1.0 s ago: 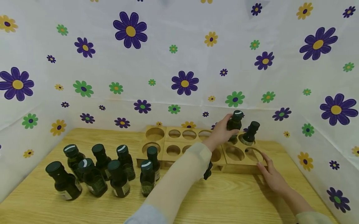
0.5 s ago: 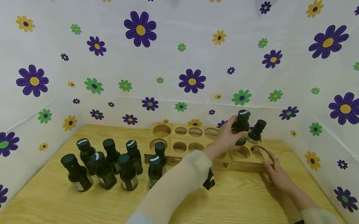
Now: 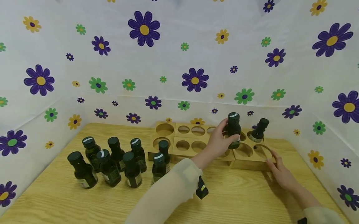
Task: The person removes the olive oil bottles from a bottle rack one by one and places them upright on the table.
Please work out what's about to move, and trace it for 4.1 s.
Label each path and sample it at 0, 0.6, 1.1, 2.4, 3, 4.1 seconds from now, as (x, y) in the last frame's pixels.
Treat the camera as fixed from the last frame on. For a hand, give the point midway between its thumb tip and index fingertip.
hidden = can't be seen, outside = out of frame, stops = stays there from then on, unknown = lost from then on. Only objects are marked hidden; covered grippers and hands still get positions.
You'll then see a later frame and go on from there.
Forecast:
square olive oil bottle with white-striped cap: (233, 131) (220, 141) (206, 153) (188, 160) stops
left hand: (235, 126) (222, 135) (209, 147) (193, 154) (193, 151) (234, 132)

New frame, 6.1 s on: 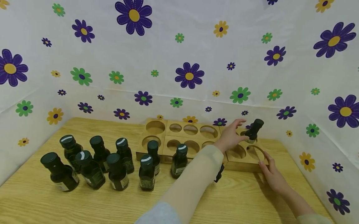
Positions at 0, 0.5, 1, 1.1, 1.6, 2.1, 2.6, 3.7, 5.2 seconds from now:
round olive oil bottle with plain dark cap: (252, 133) (252, 133) (252, 132) (252, 132) (252, 132) (251, 132) (254, 130) (245, 125) (222, 156)
left hand: (246, 128) (247, 129) (250, 132) (250, 133) (251, 133) (250, 132) (253, 129) (245, 123) (222, 155)

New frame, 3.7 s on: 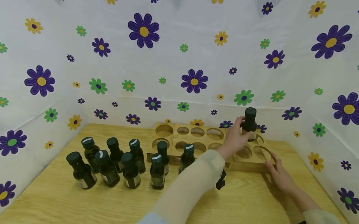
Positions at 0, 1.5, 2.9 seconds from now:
round olive oil bottle with plain dark cap: (249, 125) (226, 154) (185, 177)
left hand: (249, 123) (226, 153) (188, 174)

